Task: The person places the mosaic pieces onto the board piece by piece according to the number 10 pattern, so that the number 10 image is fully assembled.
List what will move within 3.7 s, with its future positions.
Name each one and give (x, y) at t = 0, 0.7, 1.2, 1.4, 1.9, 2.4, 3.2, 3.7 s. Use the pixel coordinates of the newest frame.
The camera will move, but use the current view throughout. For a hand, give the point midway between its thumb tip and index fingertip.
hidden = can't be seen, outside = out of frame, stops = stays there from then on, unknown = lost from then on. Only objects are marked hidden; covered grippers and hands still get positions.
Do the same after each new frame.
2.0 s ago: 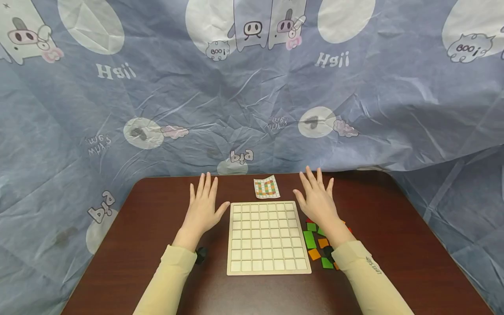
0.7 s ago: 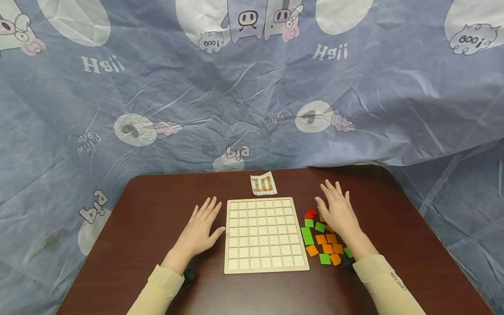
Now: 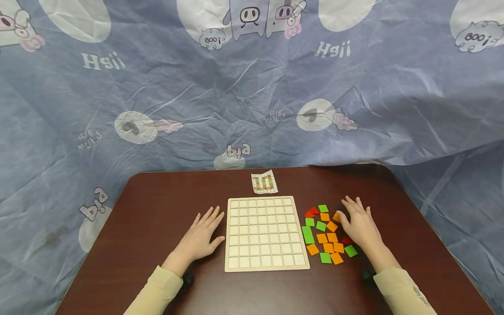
orange square tile: (336, 217) (336, 217) (336, 217) (337, 218) (339, 218) (340, 216) (278, 205) (246, 210)
right hand: (349, 207) (347, 217) (345, 218) (346, 219) (347, 219) (346, 218) (286, 204) (252, 208)

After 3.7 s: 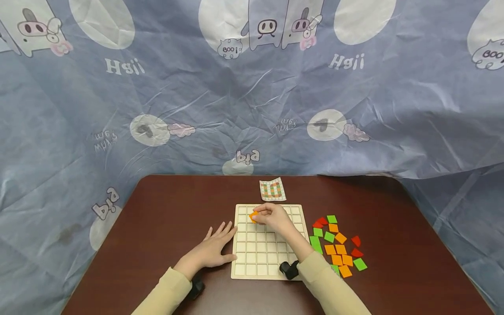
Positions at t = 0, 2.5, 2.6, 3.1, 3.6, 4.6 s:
orange square tile: (254, 216) (243, 217) stops

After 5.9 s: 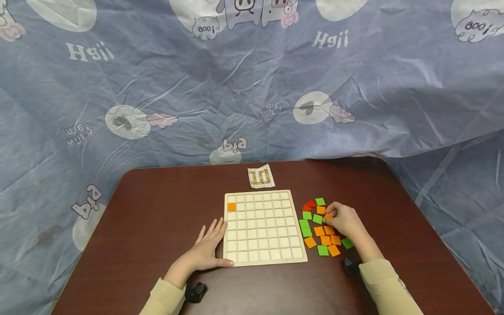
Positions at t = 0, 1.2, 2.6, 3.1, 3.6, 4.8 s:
orange square tile: (328, 217) (249, 208) (239, 204) stops
right hand: (335, 219) (254, 210) (246, 204) (248, 204) (259, 198) (327, 190)

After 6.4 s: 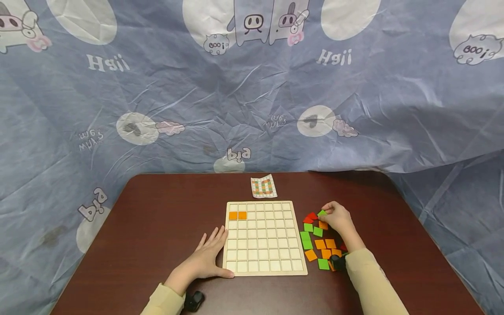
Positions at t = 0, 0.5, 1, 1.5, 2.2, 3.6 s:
green square tile: (322, 214) (307, 207) (270, 212) (246, 220) (242, 223) (243, 224)
right hand: (331, 215) (315, 205) (279, 212) (255, 218) (250, 222) (265, 211)

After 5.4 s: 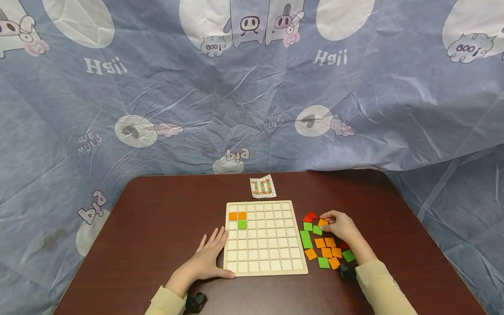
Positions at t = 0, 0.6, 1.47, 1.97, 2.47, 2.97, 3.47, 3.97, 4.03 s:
orange square tile: (323, 223) (324, 222) (284, 219) (252, 225) (242, 231) stops
right hand: (330, 224) (331, 224) (292, 216) (257, 224) (249, 230) (249, 232) (250, 234) (260, 222) (264, 220)

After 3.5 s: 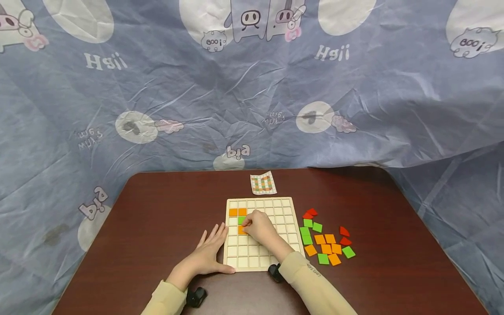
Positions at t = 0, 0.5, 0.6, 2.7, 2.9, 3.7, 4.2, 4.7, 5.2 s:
green square tile: (317, 227) (317, 227) (317, 227) (320, 226) (320, 223) (293, 220) (252, 232) (243, 238) (243, 240)
right hand: (251, 230) (261, 219) (264, 217) (327, 229) (326, 226) (300, 221) (261, 231) (250, 237) (249, 240)

